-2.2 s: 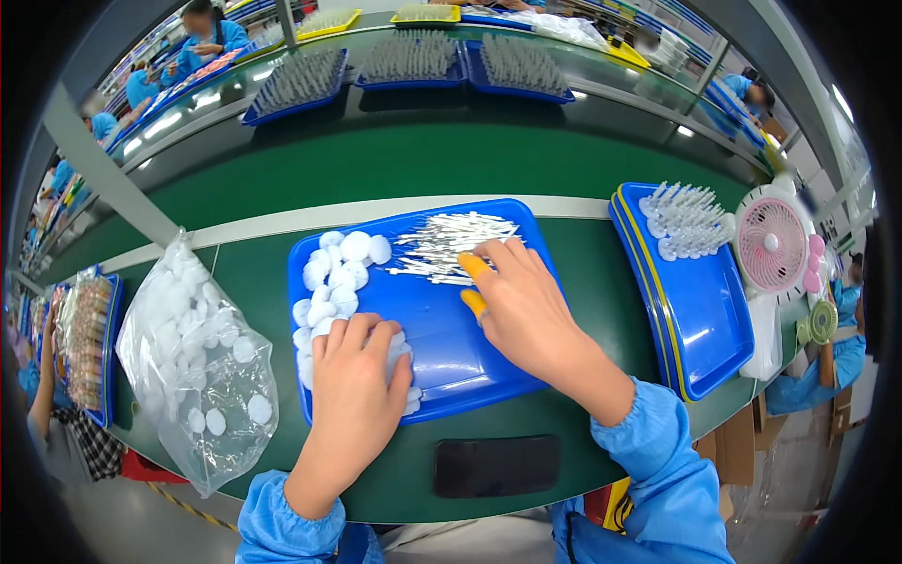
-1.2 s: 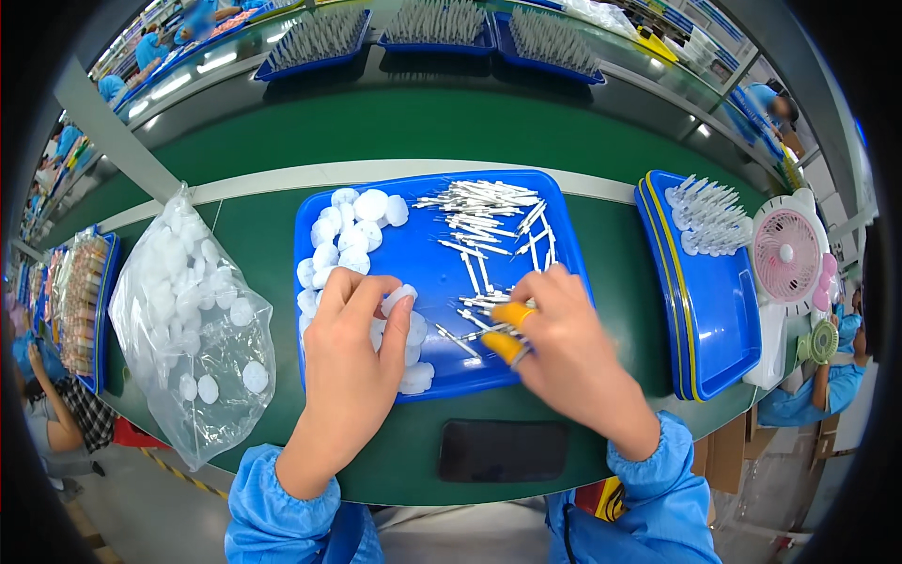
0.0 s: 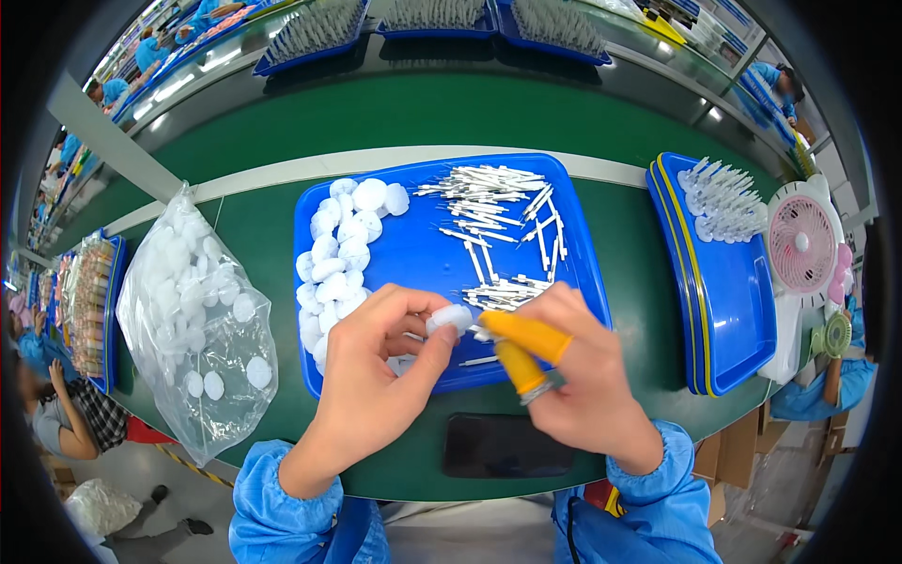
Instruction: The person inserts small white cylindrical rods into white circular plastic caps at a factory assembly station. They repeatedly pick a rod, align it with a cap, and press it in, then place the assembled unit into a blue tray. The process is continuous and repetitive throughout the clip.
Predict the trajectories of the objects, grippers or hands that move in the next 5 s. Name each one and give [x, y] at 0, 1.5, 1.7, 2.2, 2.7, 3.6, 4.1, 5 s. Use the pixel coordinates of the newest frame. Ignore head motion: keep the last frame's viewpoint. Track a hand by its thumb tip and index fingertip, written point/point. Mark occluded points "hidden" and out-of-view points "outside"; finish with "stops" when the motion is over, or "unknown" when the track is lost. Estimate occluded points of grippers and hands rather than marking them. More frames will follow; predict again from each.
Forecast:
white round plastic cap: [450, 320] [456, 324] [461, 329] [462, 342] [427, 305] [457, 327] [455, 326] [459, 342]
thin white rod: [482, 333] [481, 330] [478, 335] [473, 348] [457, 332] [484, 364] [489, 356] [472, 350]
left hand: [446, 332]/[444, 313] [452, 341]/[444, 328] [460, 346]/[452, 330] [456, 365]/[455, 343] [422, 320]/[420, 301] [452, 343]/[455, 318] [454, 342]/[454, 321] [457, 362]/[454, 341]
right hand: [519, 359]/[500, 320] [521, 374]/[502, 337] [511, 377]/[496, 346] [499, 387]/[482, 359] [511, 327]/[507, 315] [522, 380]/[484, 336] [529, 381]/[497, 337] [501, 383]/[489, 363]

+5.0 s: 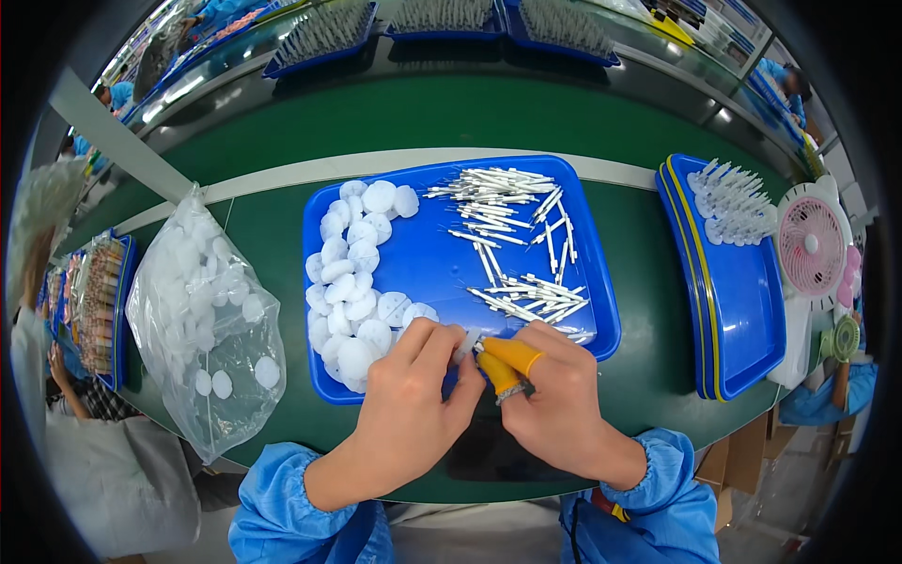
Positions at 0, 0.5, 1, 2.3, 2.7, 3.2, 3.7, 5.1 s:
white round plastic cap: [467, 344] [442, 314] [471, 331] [461, 329] [462, 331] [461, 329] [469, 336] [458, 325]
thin white rod: [479, 353] [470, 349] [493, 367] [488, 364] [488, 365] [488, 362] hidden [470, 376]
thin white rod: [479, 347] [477, 344] [503, 364] [495, 362] [496, 362] [495, 360] hidden [481, 367]
left hand: [464, 364]/[461, 342] [447, 328]/[443, 306] [473, 347]/[471, 327] [461, 341]/[460, 326] [463, 344]/[460, 330] [459, 343]/[451, 330] [465, 352]/[459, 337] [453, 339]/[450, 323]
right hand: [508, 386]/[496, 365] [521, 325]/[511, 308] [529, 372]/[505, 332] [535, 386]/[508, 349] [536, 389]/[524, 363] [530, 397]/[506, 351] [523, 391]/[502, 352] [519, 372]/[491, 340]

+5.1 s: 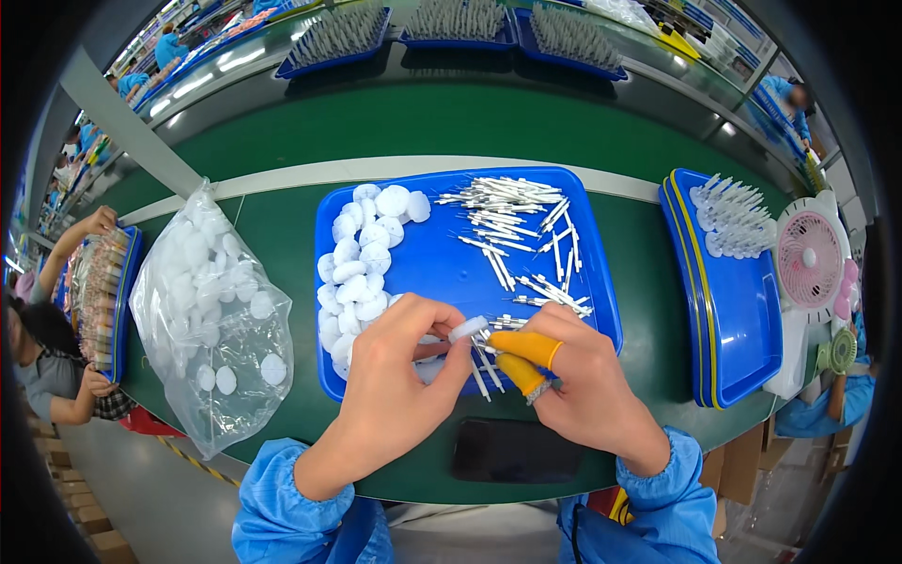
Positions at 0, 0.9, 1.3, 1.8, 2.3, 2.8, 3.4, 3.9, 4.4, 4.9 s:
white round plastic cap: [468, 329] [508, 330] [527, 298] [514, 248] [497, 205] [473, 193] [478, 252] [532, 290] [502, 336] [507, 340]
left hand: [463, 341]/[460, 326] [501, 360]/[496, 334] [531, 319]/[509, 295] [531, 270]/[513, 244] [516, 231]/[484, 169] [500, 217]/[467, 159] [501, 256]/[466, 193] [532, 319]/[531, 256] [493, 365]/[498, 297] [500, 370]/[505, 300]
right hand: [524, 376]/[499, 343] [531, 356]/[522, 335] [552, 312]/[553, 301] [585, 264]/[585, 250] [594, 255]/[598, 253] [598, 248]/[603, 256] [599, 265]/[596, 241] [559, 325]/[562, 299] [538, 400]/[528, 345] [551, 399]/[540, 349]

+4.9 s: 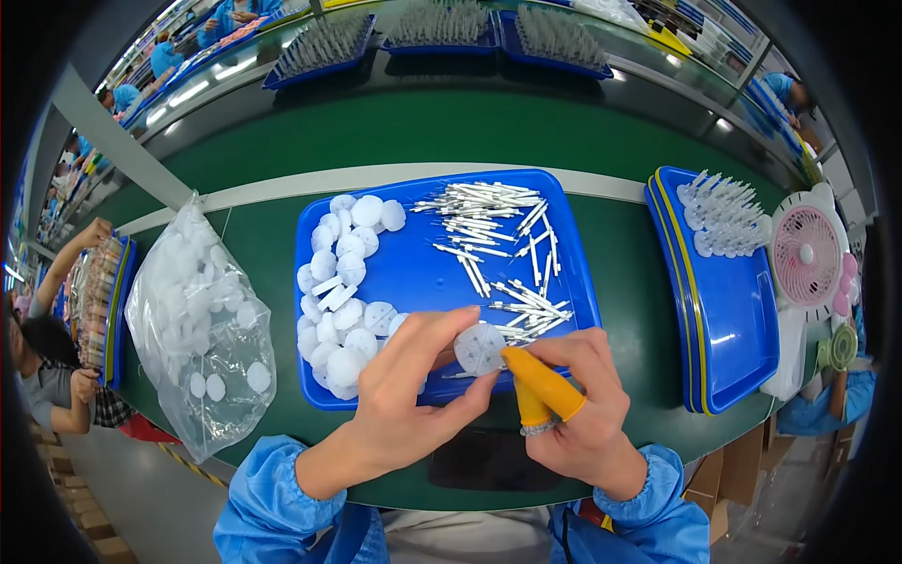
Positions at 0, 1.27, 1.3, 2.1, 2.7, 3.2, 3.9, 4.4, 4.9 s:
white round plastic cap: [479, 348] [493, 359] [493, 359] [496, 367] [492, 367] [491, 364] [489, 362] [491, 365] [509, 376]
left hand: [474, 378]/[474, 308] [486, 388]/[487, 320] [486, 388]/[488, 320] [493, 398]/[503, 328] [494, 396]/[499, 326] [495, 397]/[499, 323] [491, 398]/[496, 321] [495, 397]/[498, 320] [486, 416]/[476, 309]
right hand: [528, 408]/[511, 358] [537, 404]/[518, 357] [538, 403]/[519, 357] [537, 409]/[507, 364] [543, 407]/[514, 364] [537, 418]/[513, 380] [528, 427]/[507, 389] [543, 409]/[520, 367] [508, 405]/[504, 364]

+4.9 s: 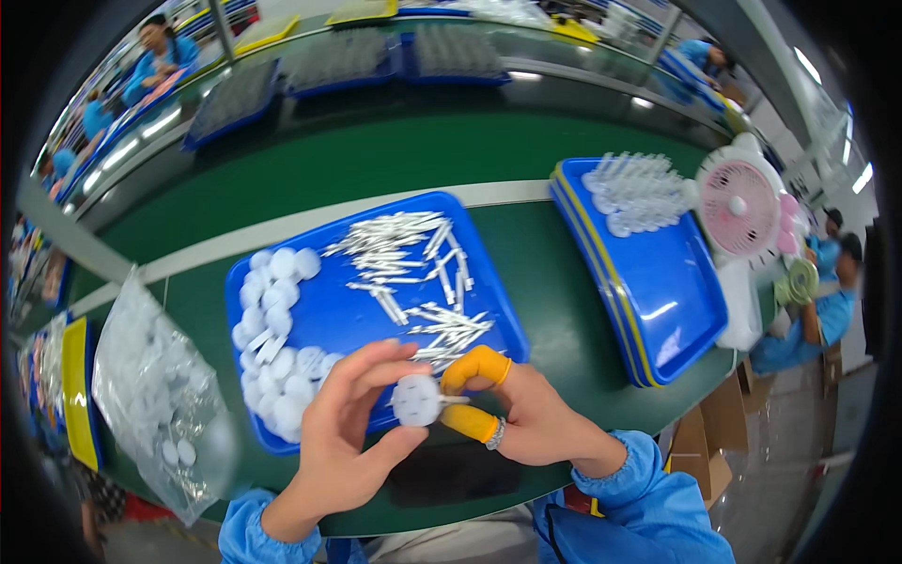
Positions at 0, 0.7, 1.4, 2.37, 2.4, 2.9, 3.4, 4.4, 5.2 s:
white round plastic cap: [417, 400] [689, 234] [676, 240] stops
white round plastic cap: hidden [354, 415] [354, 415] [346, 382] [345, 377] [389, 372] [388, 379] [381, 378] [391, 389]
thin white rod: hidden hidden [402, 405] [382, 422] [385, 420] [379, 393] [381, 385] [382, 390] [385, 395]
bunch of thin white rods: [450, 333] [450, 333] [438, 336] [448, 306] stops
left hand: [425, 436]/[395, 340] [467, 518]/[492, 496] [322, 420]/[329, 401] [350, 383]/[350, 365] [343, 374]/[344, 355] [390, 384]/[390, 361] [385, 387]/[389, 360] [383, 391]/[381, 367] [395, 404]/[387, 387]
right hand: [450, 421]/[437, 385] [700, 224]/[706, 215] [472, 360]/[457, 346] [454, 412]/[422, 396] [456, 412]/[424, 398] [445, 401]/[448, 382] [441, 398]/[421, 370] [451, 421]/[425, 390] [445, 427]/[421, 397]

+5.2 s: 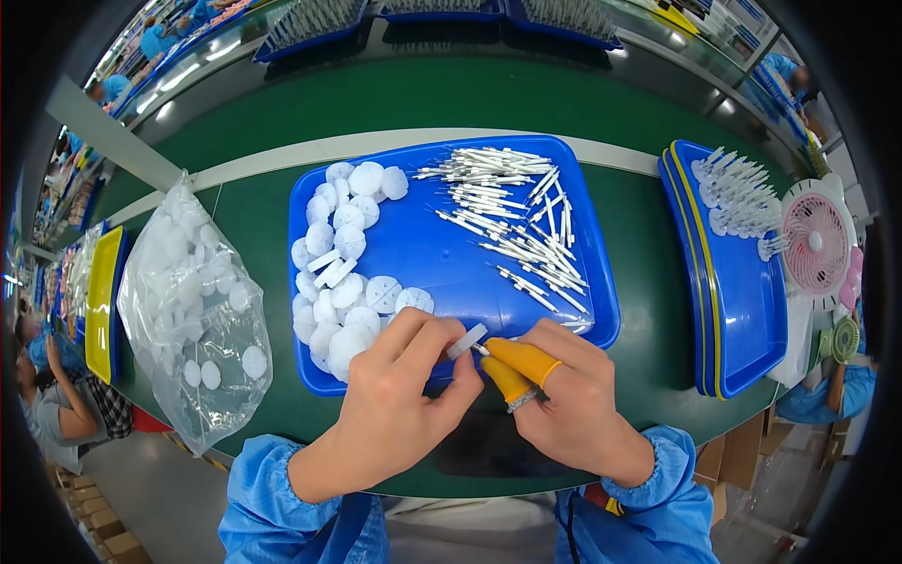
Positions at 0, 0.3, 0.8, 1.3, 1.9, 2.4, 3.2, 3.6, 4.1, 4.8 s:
white round plastic cap: [467, 341] [468, 344] [441, 314] [463, 330] [463, 333] [464, 345] [456, 331] [454, 330] [458, 338] [448, 319]
thin white rod: [483, 351] [475, 351] [470, 355] [490, 380] hidden hidden [467, 379] [484, 360] [470, 369] [448, 381]
thin white rod: hidden hidden [537, 332] [484, 350] [484, 338] [476, 349] [485, 371] [489, 350] [482, 354] [471, 358]
left hand: [464, 358]/[462, 337] [464, 366]/[466, 343] [438, 332]/[437, 309] [457, 345]/[459, 321] [457, 351]/[453, 334] [463, 365]/[460, 343] [451, 344]/[451, 325] [454, 346]/[449, 326] [455, 356]/[450, 336] [443, 334]/[441, 315]
right hand: [511, 392]/[496, 355] [503, 389]/[487, 358] [600, 327]/[583, 307] [530, 395]/[497, 351] [528, 384]/[510, 349] [507, 398]/[498, 371] [529, 384]/[502, 352] [530, 378]/[500, 333] [508, 392]/[488, 355] [546, 317]/[543, 303]

